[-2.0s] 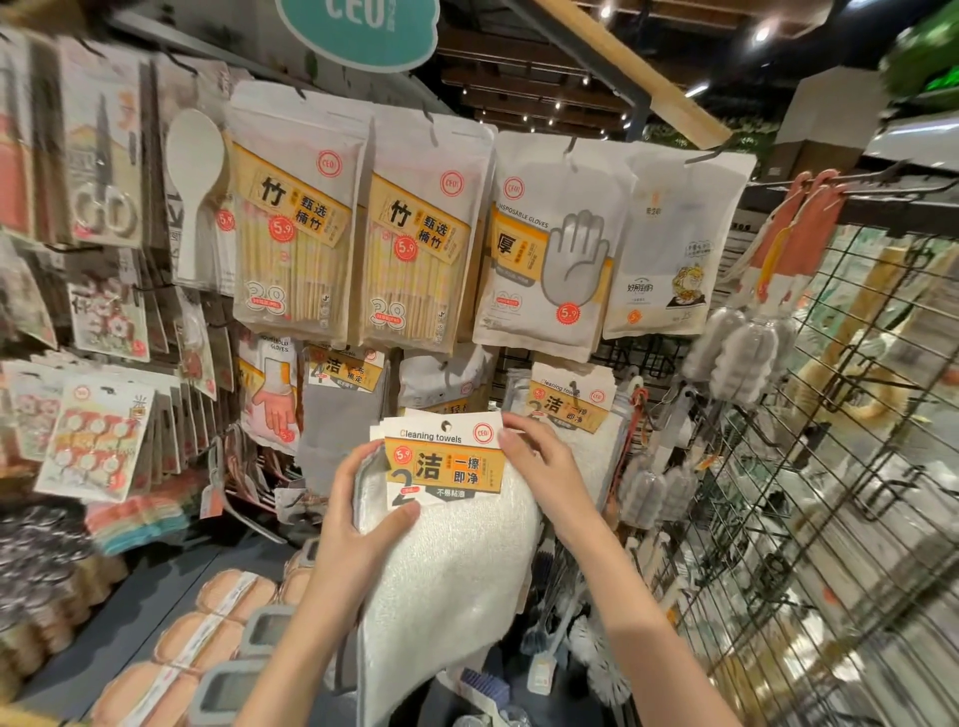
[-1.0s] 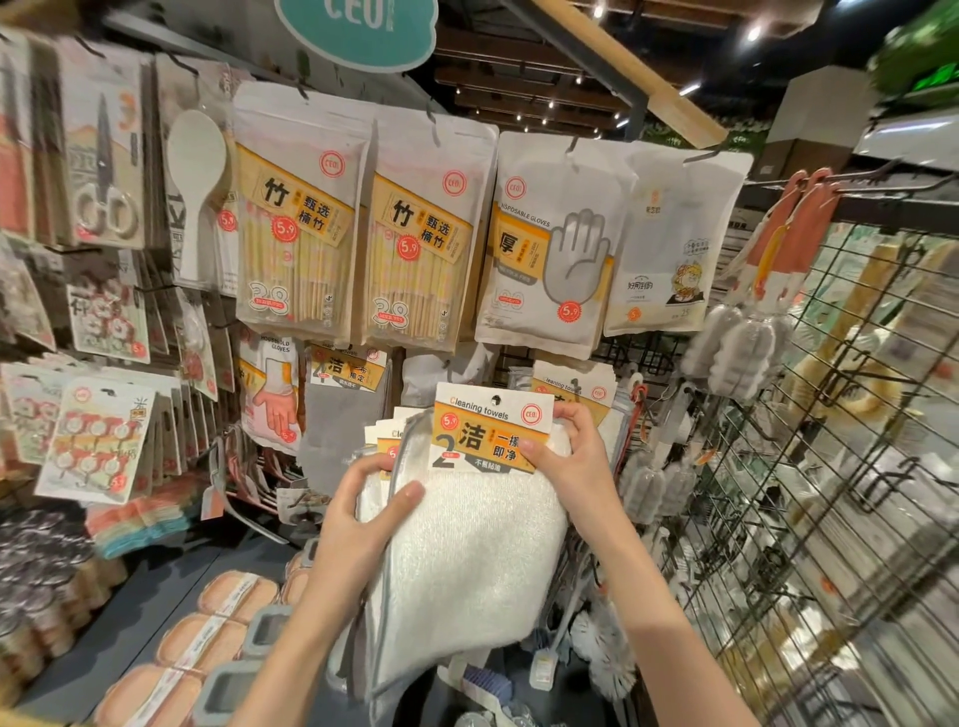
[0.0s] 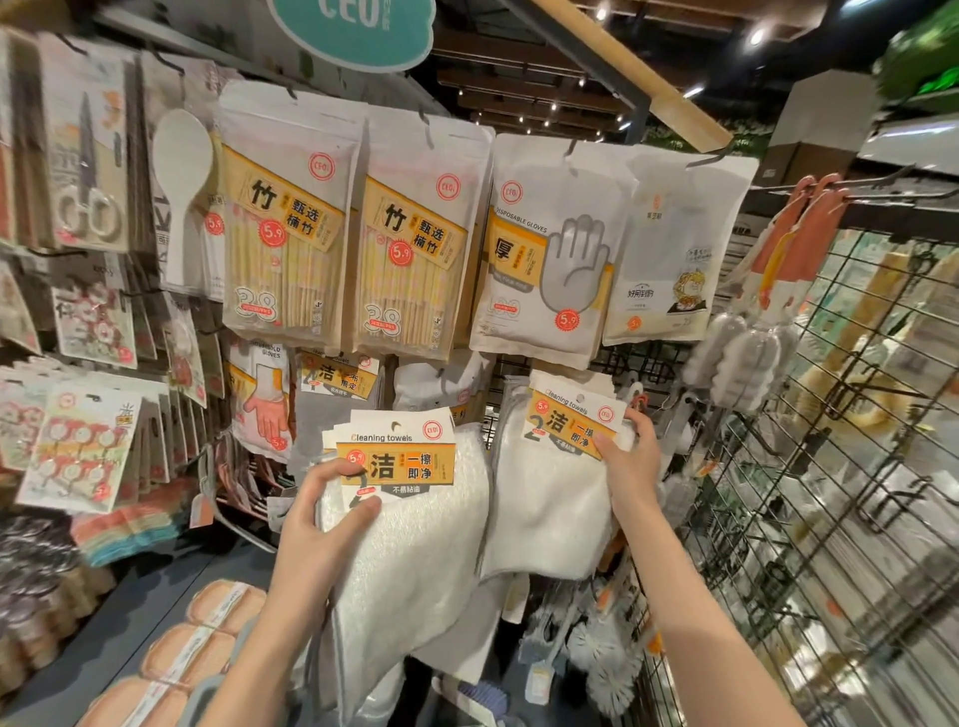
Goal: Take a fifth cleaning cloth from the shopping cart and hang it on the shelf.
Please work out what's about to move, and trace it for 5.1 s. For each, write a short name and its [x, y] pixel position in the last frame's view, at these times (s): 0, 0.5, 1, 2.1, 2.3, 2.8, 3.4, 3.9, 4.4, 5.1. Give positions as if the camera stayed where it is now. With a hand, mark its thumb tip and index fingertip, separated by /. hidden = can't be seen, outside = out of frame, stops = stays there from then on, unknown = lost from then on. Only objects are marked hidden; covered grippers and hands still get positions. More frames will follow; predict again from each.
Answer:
white cleaning cloth with yellow label: [551, 483] [557, 465] [565, 457] [584, 430] [584, 430] [584, 430] hidden hidden hidden hidden
white cleaning cloth with yellow label: [408, 547] [423, 534] [438, 541] [444, 593] [476, 570] [533, 533] [562, 480] [559, 467] [567, 460] [589, 438]
white cleaning cloth with yellow label: hidden hidden hidden hidden [367, 508] [391, 568] [403, 563] [409, 554] [430, 572] [430, 582]
left hand: [378, 503]/[366, 473] [385, 493]/[358, 436] [403, 499]/[361, 438] [433, 519]/[399, 461] [410, 505]/[395, 461] [394, 507]/[379, 464] [382, 502]/[365, 458] [387, 501]/[339, 435] [407, 505]/[360, 436] [411, 510]/[365, 445]
right hand: [597, 435]/[618, 411] [589, 424]/[613, 414] [589, 440]/[624, 416] [492, 489]/[512, 439] [515, 476]/[535, 425] [576, 464]/[606, 422] [596, 434]/[616, 403] [591, 426]/[615, 393] [555, 438]/[568, 408] [466, 489]/[486, 437]

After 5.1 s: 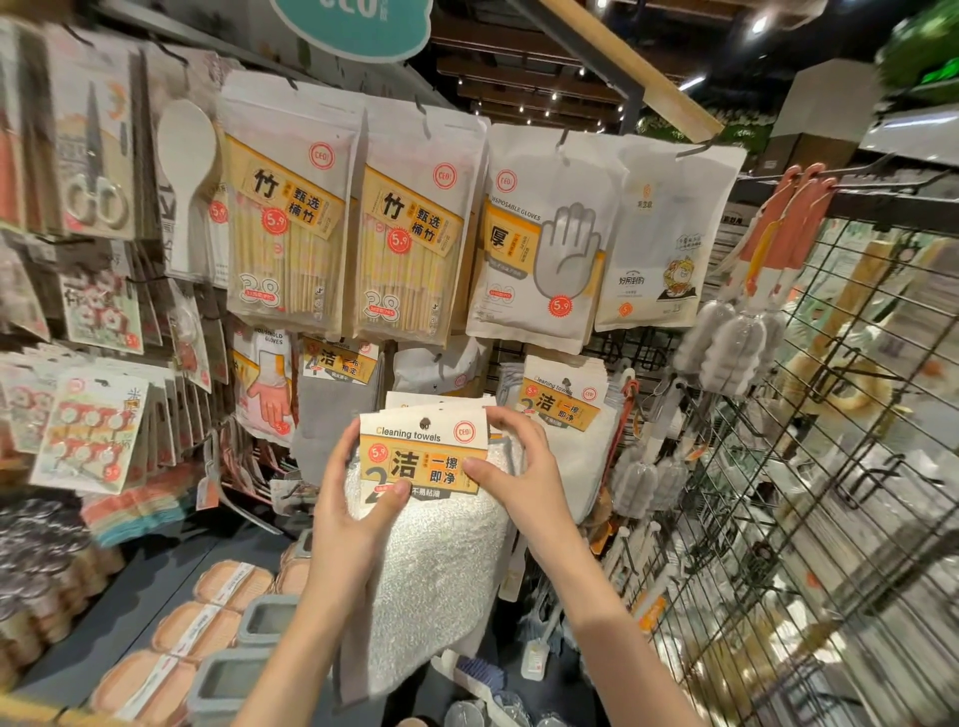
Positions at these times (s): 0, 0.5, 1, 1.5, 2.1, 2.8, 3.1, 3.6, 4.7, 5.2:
white cleaning cloth with yellow label: [427, 547] [437, 555] [471, 541] [542, 483] [551, 453] [555, 442] [557, 439] [577, 388] stops
white cleaning cloth with yellow label: hidden hidden [385, 451] [420, 504] [433, 483] [444, 490] [457, 503] [465, 520] [498, 501] [552, 471]
left hand: [409, 483]/[366, 421] [416, 489]/[385, 437] [409, 481]/[397, 456] [387, 482]/[372, 449] [386, 470]/[373, 435] [395, 470]/[354, 406] [412, 478]/[370, 412] [428, 484]/[391, 424] [401, 469]/[375, 416] [378, 469]/[352, 417]
right hand: [461, 464]/[480, 415] [482, 458]/[506, 444] [513, 448]/[538, 437] [585, 413]/[604, 403] [592, 411]/[607, 399] [585, 407]/[609, 396] [562, 422]/[579, 406] [486, 444]/[499, 402] [530, 432]/[547, 393] [580, 420]/[589, 401]

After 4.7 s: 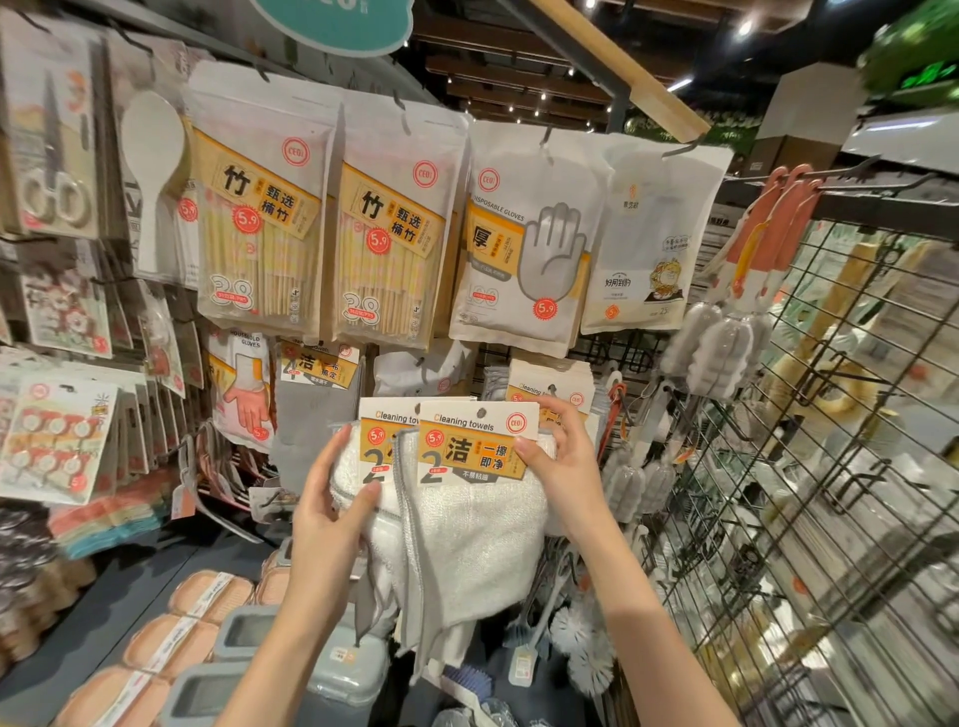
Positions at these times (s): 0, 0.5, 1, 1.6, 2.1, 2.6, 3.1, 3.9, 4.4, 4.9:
white cleaning cloth with yellow label: [477, 517] [536, 481] [538, 461] [536, 446] [537, 448] [558, 373] [558, 373] [558, 373] hidden hidden
white cleaning cloth with yellow label: [375, 487] [394, 492] [401, 481] [404, 471] [417, 475] [435, 479] [452, 503] [532, 468] [535, 455] [533, 447]
left hand: [379, 480]/[350, 425] [355, 479]/[326, 426] [357, 479]/[333, 426] [360, 473]/[335, 421] [376, 472]/[350, 419] [398, 473]/[377, 420] [394, 498]/[385, 432] [387, 476]/[388, 450] [384, 479]/[384, 454] [350, 487]/[352, 460]
right hand: [513, 440]/[531, 400] [565, 426]/[575, 406] [577, 416]/[585, 403] [572, 401]/[589, 402] [567, 413]/[593, 401] [494, 423]/[510, 394] [485, 440]/[506, 404] [578, 421]/[596, 396] [570, 405]/[589, 388] [571, 389]/[589, 383]

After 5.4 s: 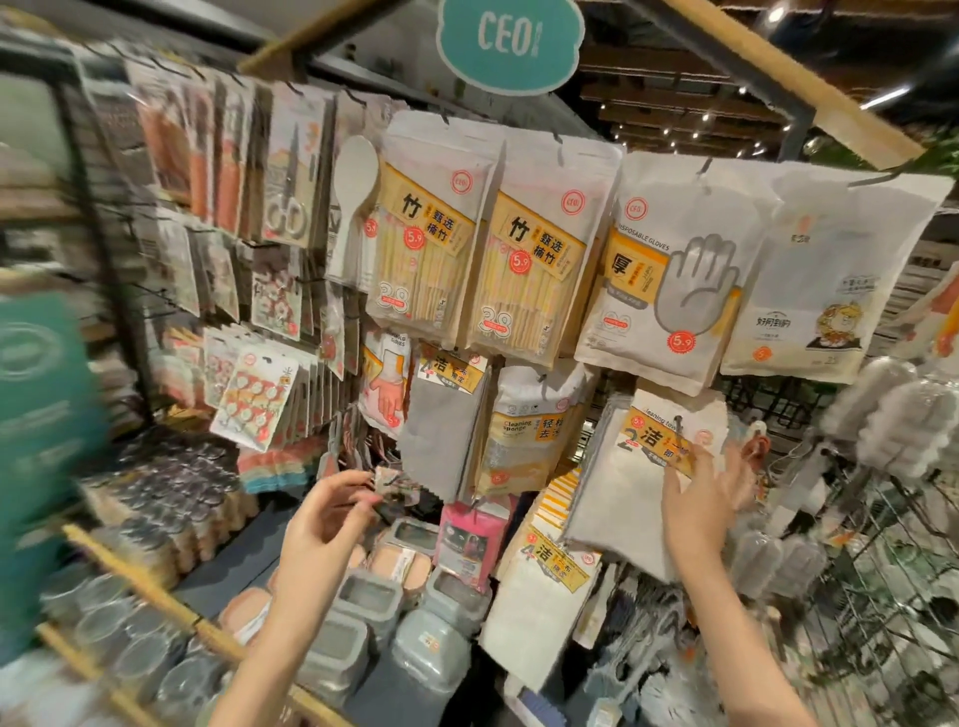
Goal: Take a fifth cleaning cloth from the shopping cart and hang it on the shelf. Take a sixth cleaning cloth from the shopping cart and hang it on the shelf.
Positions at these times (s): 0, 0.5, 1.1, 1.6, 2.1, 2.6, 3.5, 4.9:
white cleaning cloth with yellow label: [644, 480] [618, 499] hidden hidden hidden hidden hidden hidden
left hand: [368, 499]/[373, 479] [119, 561]/[125, 532] outside unknown
right hand: [673, 471]/[691, 449] [346, 503]/[356, 460] outside unknown

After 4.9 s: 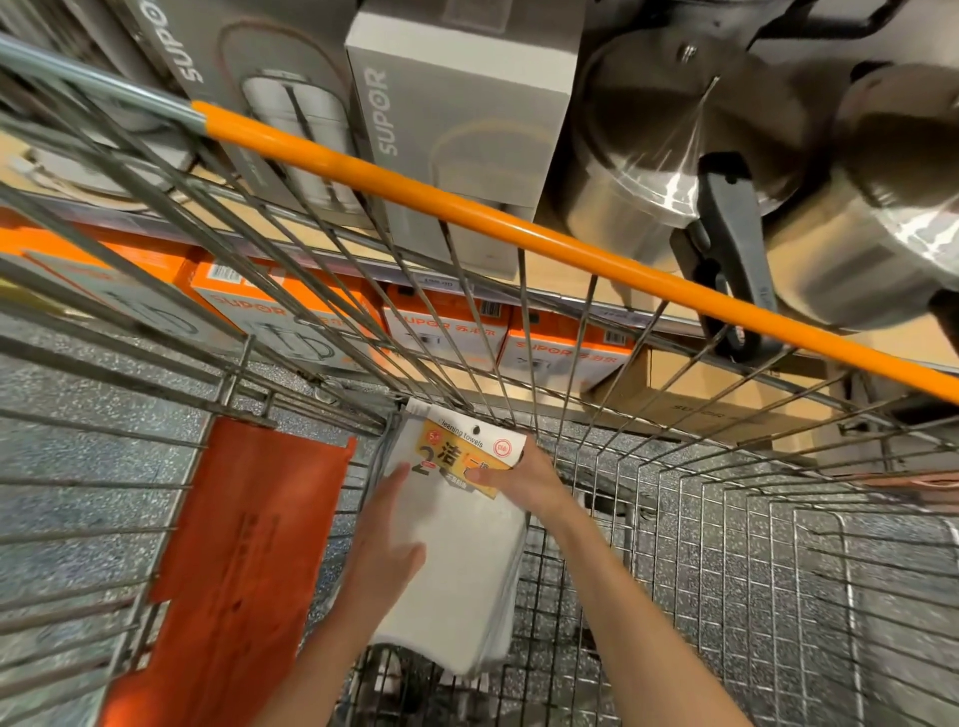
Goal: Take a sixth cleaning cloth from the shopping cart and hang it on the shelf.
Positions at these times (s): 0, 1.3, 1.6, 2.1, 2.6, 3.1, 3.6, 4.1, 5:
stack of white cleaning cloths: [445, 547] [431, 553] [432, 563] [456, 558] hidden hidden hidden hidden hidden
left hand: [414, 546]/[407, 464] [409, 553]/[395, 467] [411, 566]/[396, 475] [434, 538]/[403, 453] unknown
right hand: [465, 477]/[496, 447] [449, 486]/[480, 448] [445, 510]/[465, 466] [479, 504]/[510, 438] outside unknown

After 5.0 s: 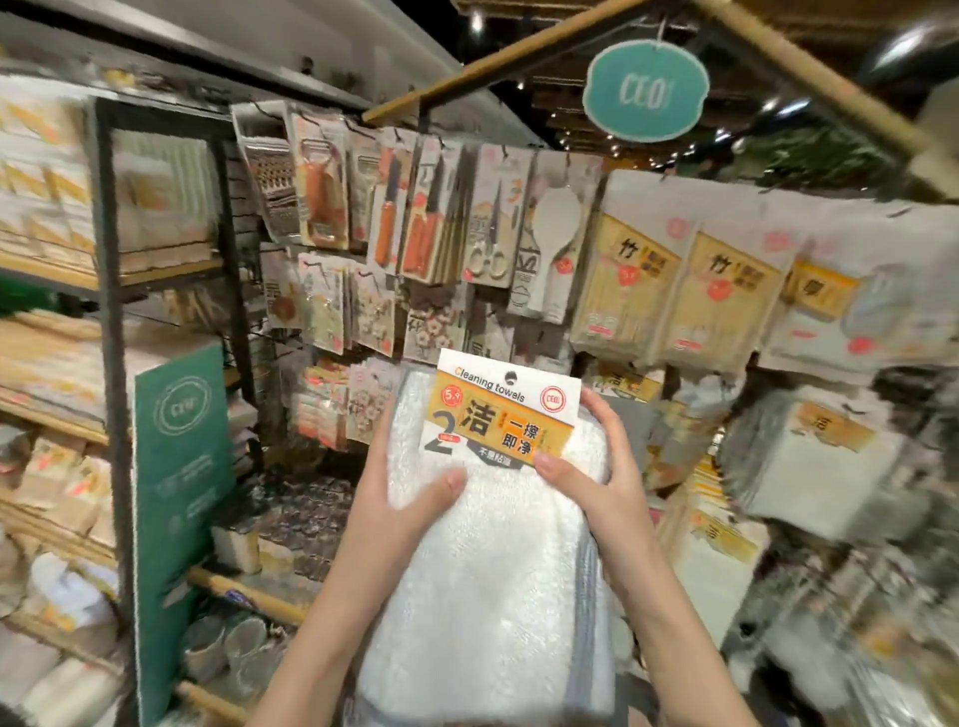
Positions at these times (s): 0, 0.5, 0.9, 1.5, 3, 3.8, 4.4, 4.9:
stack of white cleaning cloths: [491, 555] [733, 579] [888, 585] [890, 546] [893, 457] [859, 504] [844, 499] [861, 503]
white cleaning cloth with grey edging: hidden hidden hidden hidden [933, 534] [884, 512] [848, 478] [864, 464]
left hand: [466, 476]/[423, 393] [727, 510]/[662, 429] [863, 519]/[796, 447] [886, 475]/[813, 419] [899, 463]/[863, 408] [837, 445]/[790, 399] [802, 444]/[766, 396] [825, 448]/[781, 398]
right hand: [534, 459]/[573, 387] [755, 496]/[792, 459] [895, 500]/[934, 443] [924, 481]/[926, 464] outside [936, 462]/[937, 457] [878, 441]/[891, 434] [882, 436]/[918, 421]

